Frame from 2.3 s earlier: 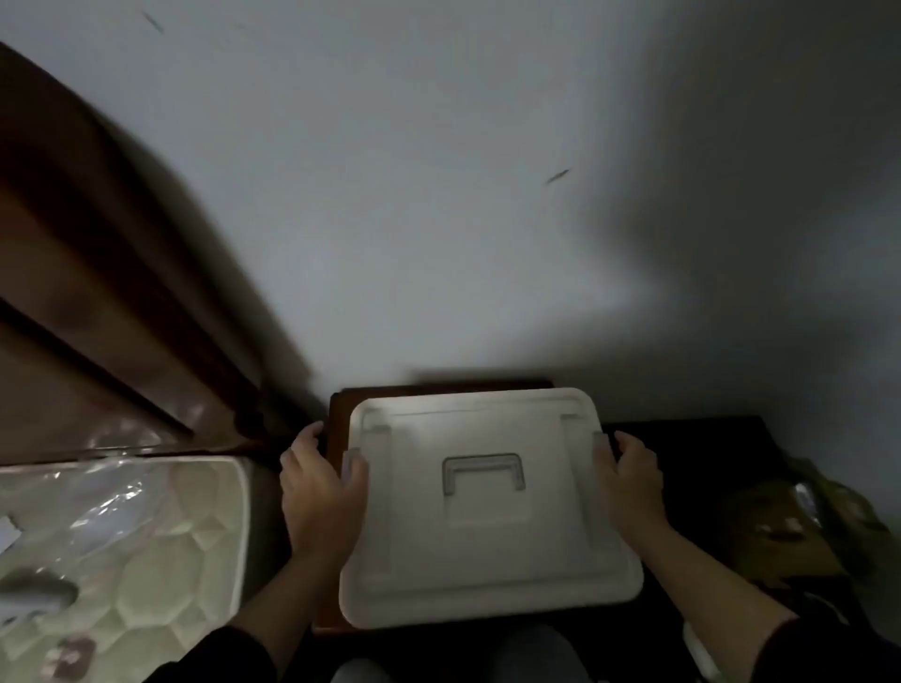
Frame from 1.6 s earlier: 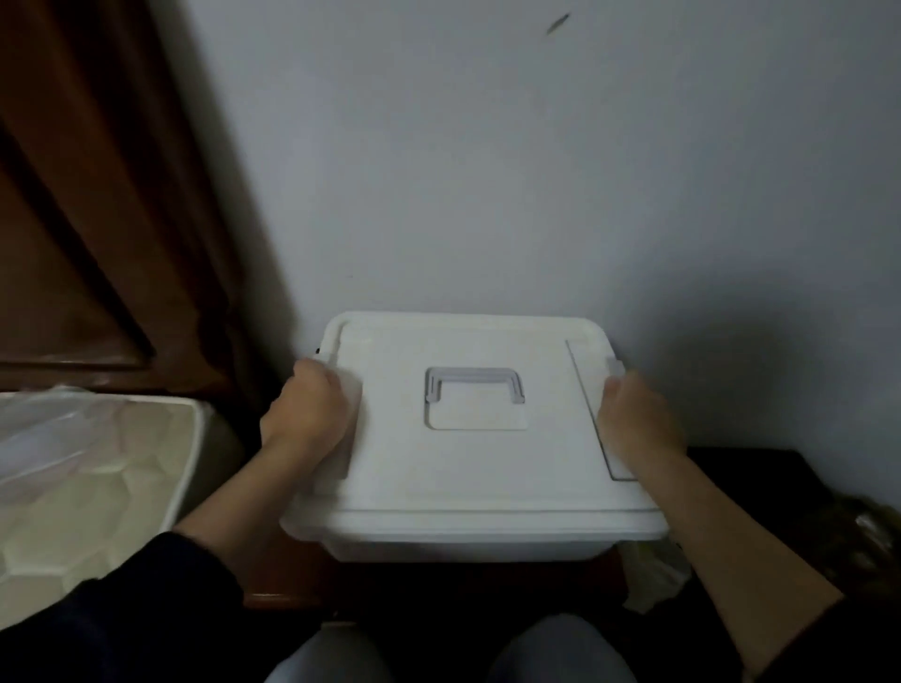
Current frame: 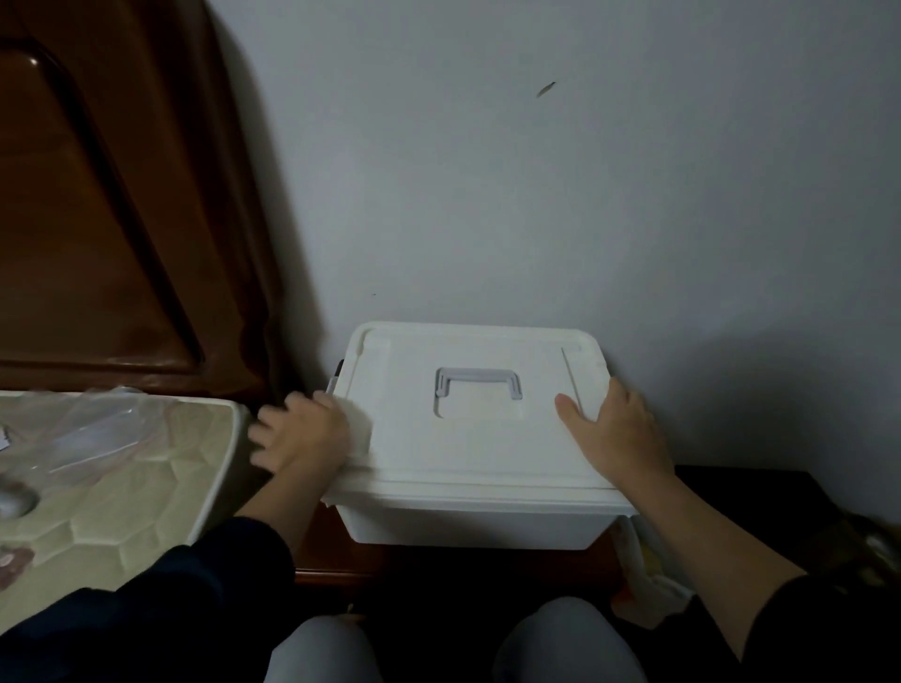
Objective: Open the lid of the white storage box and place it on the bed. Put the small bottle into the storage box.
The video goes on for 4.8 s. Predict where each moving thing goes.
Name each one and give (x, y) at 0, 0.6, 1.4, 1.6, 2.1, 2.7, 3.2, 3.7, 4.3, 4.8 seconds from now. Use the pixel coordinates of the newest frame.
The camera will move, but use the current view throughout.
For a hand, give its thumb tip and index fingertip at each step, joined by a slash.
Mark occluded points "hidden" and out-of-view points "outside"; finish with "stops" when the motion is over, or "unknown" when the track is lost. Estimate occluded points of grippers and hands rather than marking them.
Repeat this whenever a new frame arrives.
white storage box lid: (476, 411) (478, 403) (273, 254) outside outside hidden outside outside stops
left hand: (317, 401)/(303, 411) (374, 385)/(358, 386) outside outside unknown
right hand: (562, 396)/(609, 391) (580, 375)/(599, 386) (410, 261)/(429, 251) (29, 193)/(28, 182) unknown

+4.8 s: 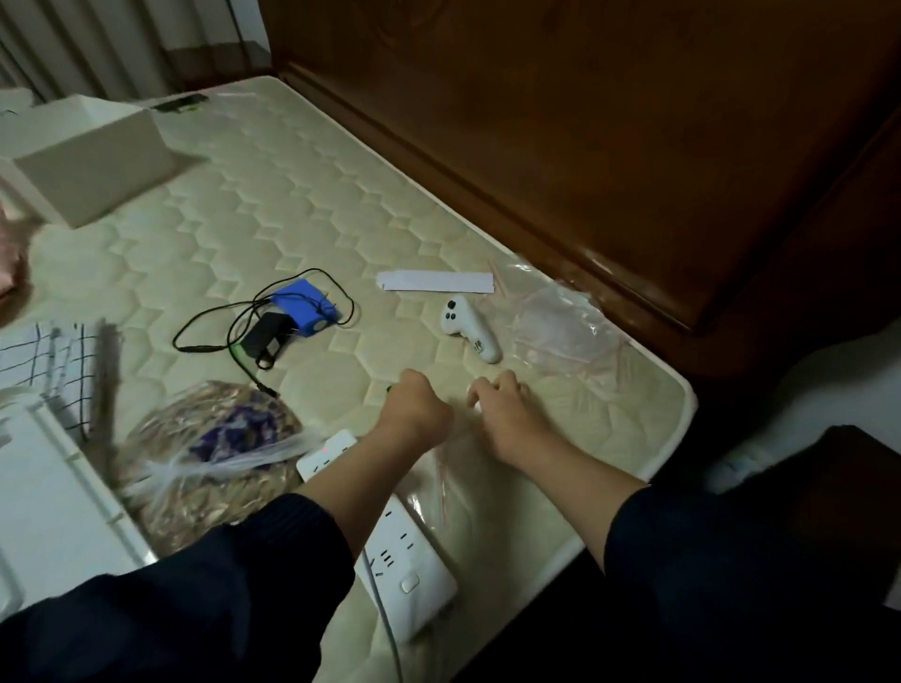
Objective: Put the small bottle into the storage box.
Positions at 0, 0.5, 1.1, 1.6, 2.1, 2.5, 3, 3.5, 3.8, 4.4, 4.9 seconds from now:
small brownish nail polish bottle with white cap: (484, 403) (498, 410) outside outside outside outside hidden hidden hidden hidden hidden
small pink nail polish bottle with white cap: hidden hidden (718, 403) outside outside outside outside outside outside outside outside
left hand: (437, 413)/(418, 388) (465, 401)/(479, 407) (759, 426)/(763, 460) outside outside outside outside outside outside outside outside
right hand: (491, 416)/(474, 398) (486, 417)/(480, 395) outside outside outside outside outside outside outside outside outside

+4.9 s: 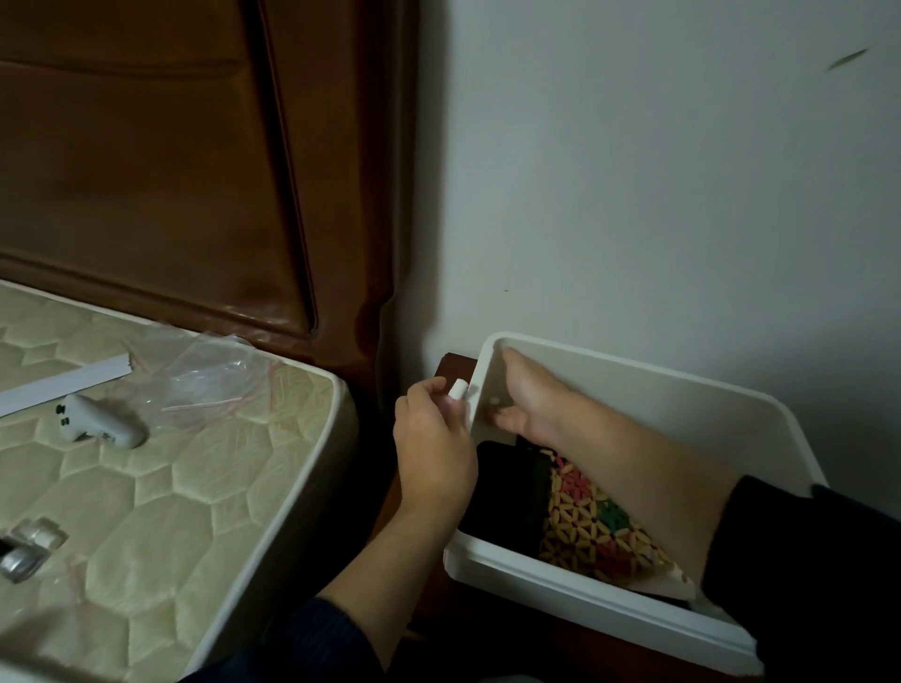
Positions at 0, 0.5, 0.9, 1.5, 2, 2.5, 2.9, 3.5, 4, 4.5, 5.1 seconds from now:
small pink nail polish bottle with white cap: (456, 394) (474, 396) (492, 389) (517, 396) hidden hidden hidden hidden hidden hidden hidden
small clear nail polish bottle with white cap: (39, 534) (39, 534) (39, 534) (39, 534) (39, 534) (39, 534) (39, 534) (39, 534) (39, 534) (60, 530) (154, 423)
small nail polish bottle with black cap: (15, 559) (15, 559) (15, 559) (15, 559) (15, 559) (15, 559) (15, 559) (15, 559) (15, 559) (36, 514) (62, 456)
left hand: (448, 394)/(438, 374) (482, 401)/(459, 364) (485, 391)/(487, 373) (468, 410)/(454, 371) (475, 422)/(455, 376) (480, 425)/(454, 376) (481, 412)/(459, 383) outside outside (16, 562)/(13, 568) (51, 478)/(47, 485)
right hand: (502, 354)/(485, 369) (482, 378)/(482, 380) (490, 363)/(495, 368) (522, 383)/(513, 363) (509, 398)/(511, 396) (508, 395)/(507, 398) (512, 362)/(508, 358) (68, 345)/(105, 414) (8, 564)/outside (45, 535)/(5, 528) (134, 431)/(133, 416)

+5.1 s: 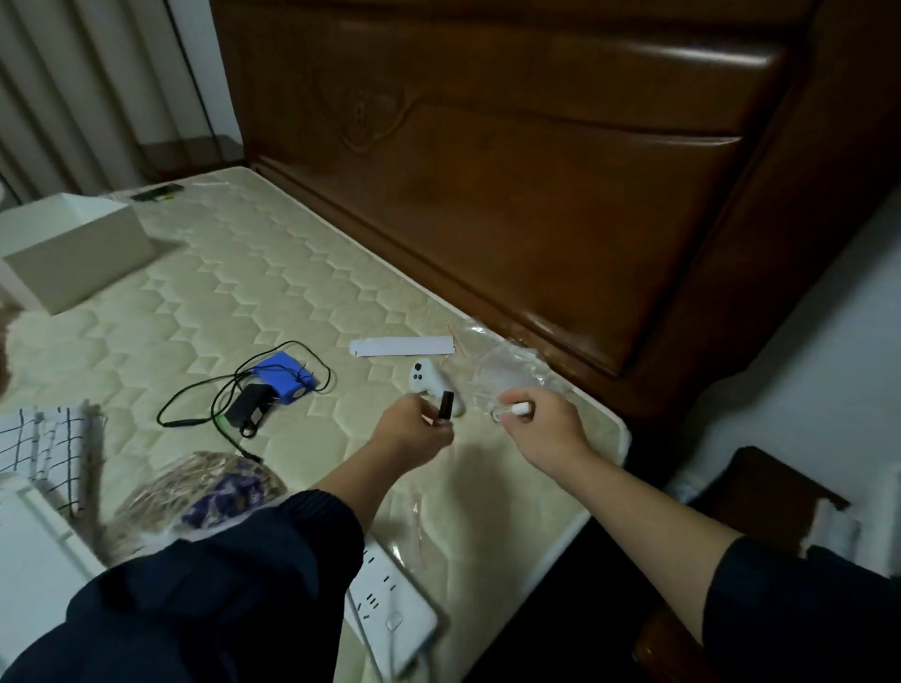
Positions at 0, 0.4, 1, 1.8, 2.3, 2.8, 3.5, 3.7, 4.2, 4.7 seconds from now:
small clear nail polish bottle with white cap: (511, 411) (868, 418) outside hidden hidden hidden hidden hidden hidden hidden
small nail polish bottle with black cap: (445, 410) (707, 437) (878, 523) (867, 516) (863, 519) (875, 523) outside outside outside (880, 558)
left hand: (449, 426)/(438, 429) (732, 466)/(701, 452) outside/(879, 512) (885, 541)/(868, 499) (880, 541)/(860, 497) (896, 544)/(873, 500) outside outside/(884, 503) (896, 560)/(877, 500) (895, 562)/(877, 498)
right hand: (505, 414)/(503, 401) (853, 428)/(863, 409) outside (889, 544)/(888, 522) (882, 536)/(870, 533) outside outside outside outside outside

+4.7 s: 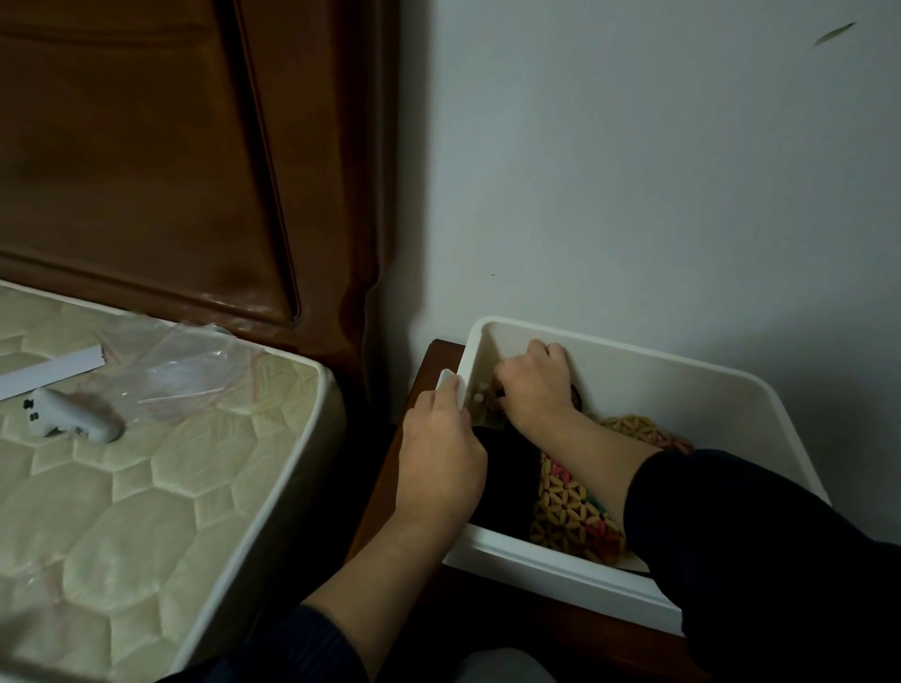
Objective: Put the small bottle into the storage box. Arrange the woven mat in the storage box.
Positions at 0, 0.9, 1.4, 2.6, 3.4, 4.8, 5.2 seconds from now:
woven flower-pattern mat: (580, 504) (580, 504) (580, 504) (662, 475) (845, 605) (652, 449) (698, 441)
woven flower-pattern mat: hidden hidden hidden (582, 480) (717, 465) (571, 412) (591, 417)
left hand: (458, 404)/(444, 357) (459, 407)/(446, 360) (566, 457)/(574, 438) (602, 476)/(596, 469) (783, 506)/(829, 536) (583, 422)/(606, 390) (541, 396)/(570, 374)
right hand: (505, 390)/(507, 387) (493, 381)/(507, 374) (662, 441)/(673, 415) (663, 462)/(667, 443) (885, 556)/(779, 533) (686, 428)/(700, 402) (754, 439)/(742, 421)

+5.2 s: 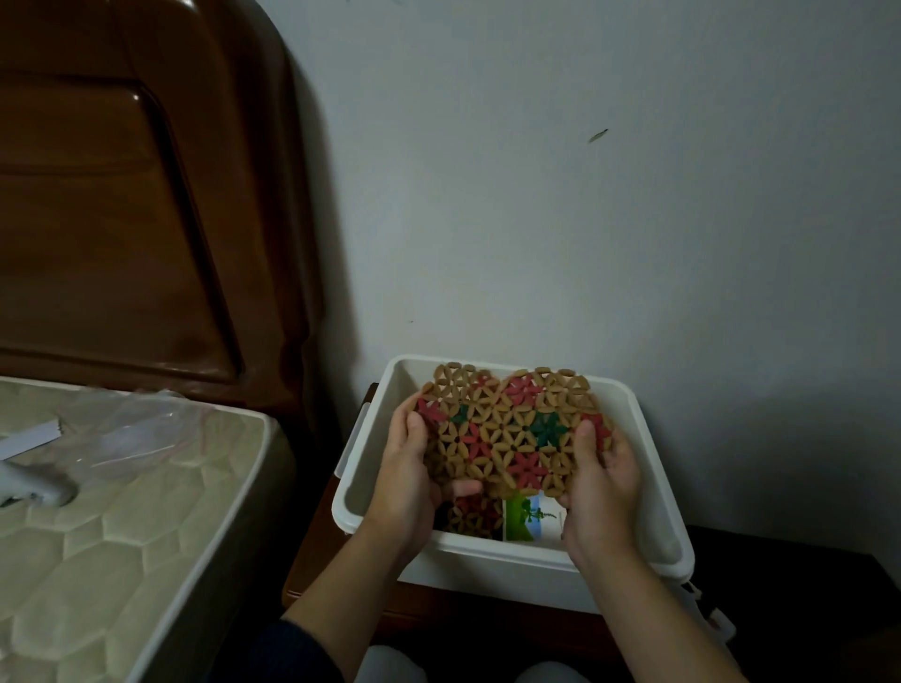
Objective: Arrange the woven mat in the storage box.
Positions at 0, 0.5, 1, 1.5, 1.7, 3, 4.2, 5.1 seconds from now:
woven flower-pattern mat: (542, 430) (548, 415) (498, 427) (489, 415) (437, 413) (413, 422) (456, 427) (455, 427)
woven flower-pattern mat: (458, 420) (472, 431) (452, 420) (478, 418) (427, 417) (388, 420) (444, 432) (446, 430)
woven flower-pattern mat: (472, 515) (472, 515) (472, 515) (472, 515) (472, 515) (478, 474) (435, 426) (427, 420)
left hand: (417, 408)/(439, 388) (433, 413)/(449, 388) (431, 414)/(450, 387) (485, 406)/(462, 386) (429, 409)/(415, 395) (408, 413)/(391, 397) (454, 427)/(441, 403) (447, 407)/(461, 410)
right hand: (584, 424)/(578, 411) (560, 428)/(553, 418) (523, 431)/(521, 422) (517, 390)/(509, 379) (525, 418)/(521, 402) (502, 450)/(512, 453) (510, 396)/(494, 399) (486, 386)/(493, 352)

